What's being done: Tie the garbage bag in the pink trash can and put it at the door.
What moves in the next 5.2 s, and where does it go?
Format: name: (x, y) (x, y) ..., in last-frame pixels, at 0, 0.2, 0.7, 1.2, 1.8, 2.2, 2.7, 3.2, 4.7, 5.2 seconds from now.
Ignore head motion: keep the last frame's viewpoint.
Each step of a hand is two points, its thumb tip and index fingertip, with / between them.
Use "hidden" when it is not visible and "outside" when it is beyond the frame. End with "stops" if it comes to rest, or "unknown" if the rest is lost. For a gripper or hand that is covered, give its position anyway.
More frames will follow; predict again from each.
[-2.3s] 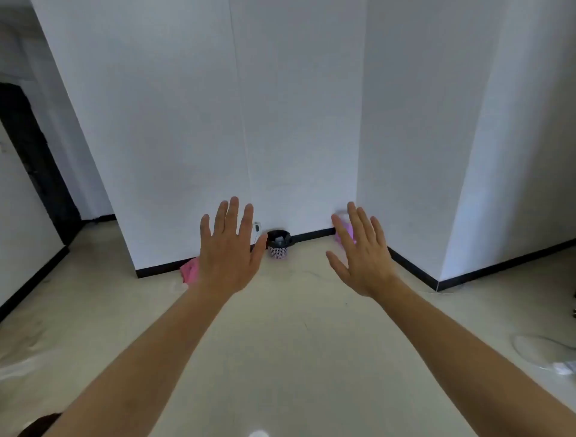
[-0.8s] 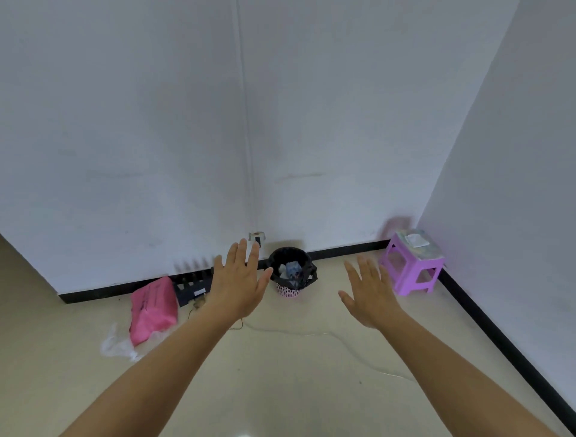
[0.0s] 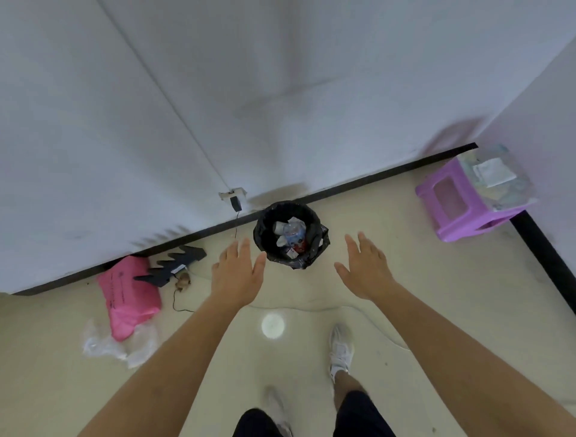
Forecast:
filled black garbage bag: (291, 235) (291, 235) (291, 235) (307, 228) (309, 232) (307, 237) (299, 237) stops
left hand: (262, 253)/(246, 238) (270, 248)/(259, 239) (256, 242)/(249, 252) (274, 221)/(287, 224) (289, 220)/(294, 213) (300, 210)/(301, 207) (288, 202)/(289, 202) (297, 235)/(286, 209) (294, 221)/(292, 221) (298, 216)/(297, 213)
right hand: (337, 260)/(350, 232) (319, 258)/(335, 240) (301, 253)/(326, 257) (324, 239)/(327, 242) (326, 246)/(329, 243) (338, 232)/(342, 234) (332, 223)/(330, 222) (315, 242)/(333, 228) (311, 221)/(315, 217) (306, 222)/(308, 218)

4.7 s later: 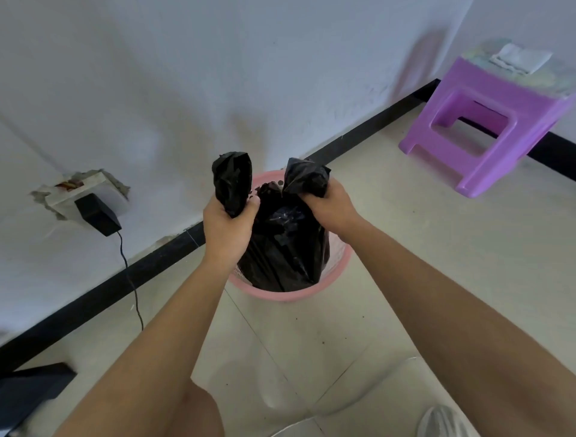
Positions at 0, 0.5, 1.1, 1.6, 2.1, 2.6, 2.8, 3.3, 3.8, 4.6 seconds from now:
filled black garbage bag: (283, 241) (288, 234) (301, 252) (311, 268) (317, 268) (327, 259) (325, 254) (321, 261) (315, 263) (315, 256)
left hand: (256, 196)/(249, 200) (263, 178)/(257, 174) (265, 211)/(253, 213) (242, 203)/(240, 215) (312, 221)/(308, 229) (312, 212)/(316, 230) (299, 206)/(312, 211) (298, 231)/(296, 225) (285, 219)/(277, 216) (245, 209)/(262, 215)
right hand: (292, 189)/(298, 181) (285, 187)/(283, 183) (303, 197)/(326, 221) (300, 227)/(308, 232) (309, 235)/(314, 235) (308, 189)/(299, 188) (328, 171)/(323, 171) (310, 237)/(296, 203) (316, 236)/(314, 238) (327, 182)/(308, 189)

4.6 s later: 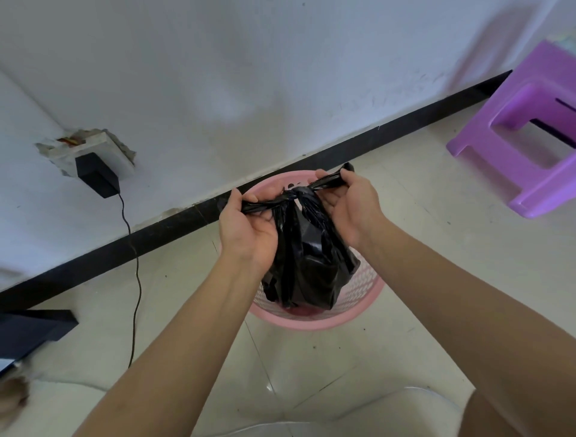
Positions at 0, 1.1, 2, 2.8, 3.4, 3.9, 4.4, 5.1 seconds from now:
filled black garbage bag: (306, 255) (295, 282) (291, 276) (295, 294) (295, 296) (294, 293) (290, 295) (283, 291)
left hand: (238, 191)/(252, 200) (269, 202)/(272, 233) (265, 249)/(262, 242) (276, 216)/(290, 232) (281, 241)/(292, 247) (283, 258)/(273, 250) (275, 245)/(276, 239) (265, 244)/(272, 239)
right hand: (339, 174)/(315, 178) (306, 217)/(326, 154) (306, 219)/(311, 194) (292, 246)/(295, 255) (291, 198)/(287, 199) (323, 206)/(322, 214) (292, 249)/(293, 241) (289, 237)/(285, 235)

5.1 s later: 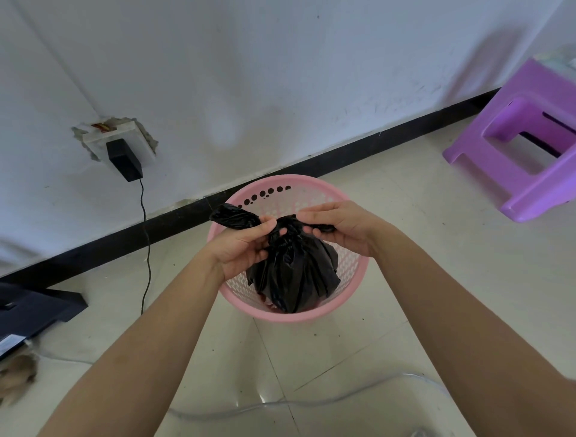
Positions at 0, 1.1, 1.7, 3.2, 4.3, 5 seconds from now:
left hand: (279, 224)/(284, 221) (262, 232)/(256, 234) (273, 229)/(272, 222) (242, 195)/(240, 200) unknown
right hand: (300, 218)/(296, 218) (289, 233)/(284, 231) (282, 243)/(285, 236) (300, 212)/(298, 214) unknown

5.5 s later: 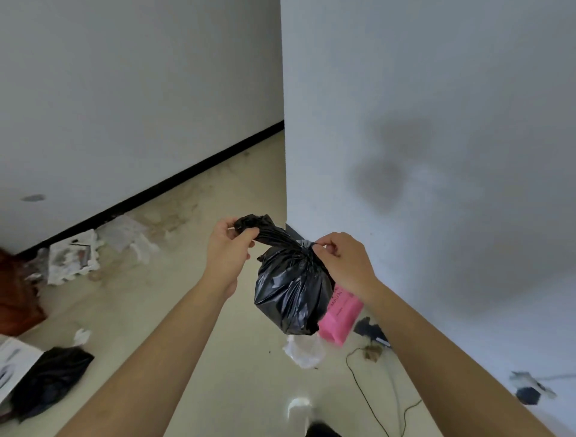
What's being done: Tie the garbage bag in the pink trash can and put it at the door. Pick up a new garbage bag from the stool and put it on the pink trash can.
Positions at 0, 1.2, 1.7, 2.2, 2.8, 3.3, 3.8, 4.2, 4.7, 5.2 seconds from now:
filled black garbage bag: (292, 287) (225, 112) (231, 80) (247, 87) (264, 128) (252, 136) (252, 136) hidden hidden hidden
left hand: (257, 227)/(248, 220) (199, 56)/(195, 61) (211, 42)/(210, 45) (231, 56)/(231, 54) (249, 108)/(248, 107) (244, 98)/(244, 100) (260, 29)/(263, 27) outside (201, 20)/(215, 16) (102, 90)/(100, 78)
right hand: (320, 249)/(326, 259) (228, 82)/(229, 86) (235, 59)/(234, 59) (250, 67)/(248, 65) (264, 113)/(264, 116) (264, 105)/(265, 108) (273, 36)/(280, 34) outside (163, 47)/(159, 43) (47, 128)/(1, 131)

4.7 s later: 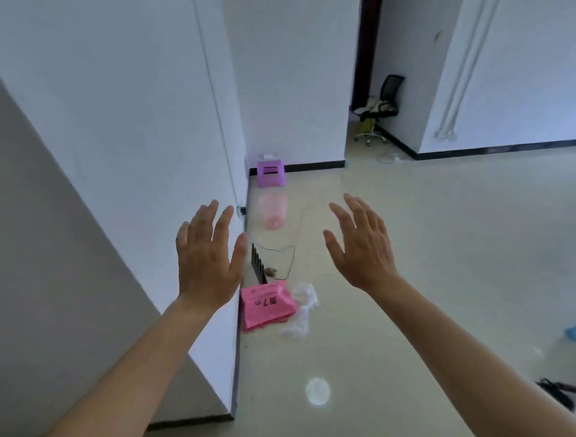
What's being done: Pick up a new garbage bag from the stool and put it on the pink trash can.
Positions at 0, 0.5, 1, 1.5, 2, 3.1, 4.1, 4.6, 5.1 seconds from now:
left hand: (241, 235)/(229, 213) (395, 158)/(388, 137) (522, 141)/(517, 125) (556, 125)/(552, 113) outside outside outside outside outside
right hand: (330, 233)/(336, 207) (440, 176)/(452, 156) (567, 160)/outside outside outside outside outside outside outside

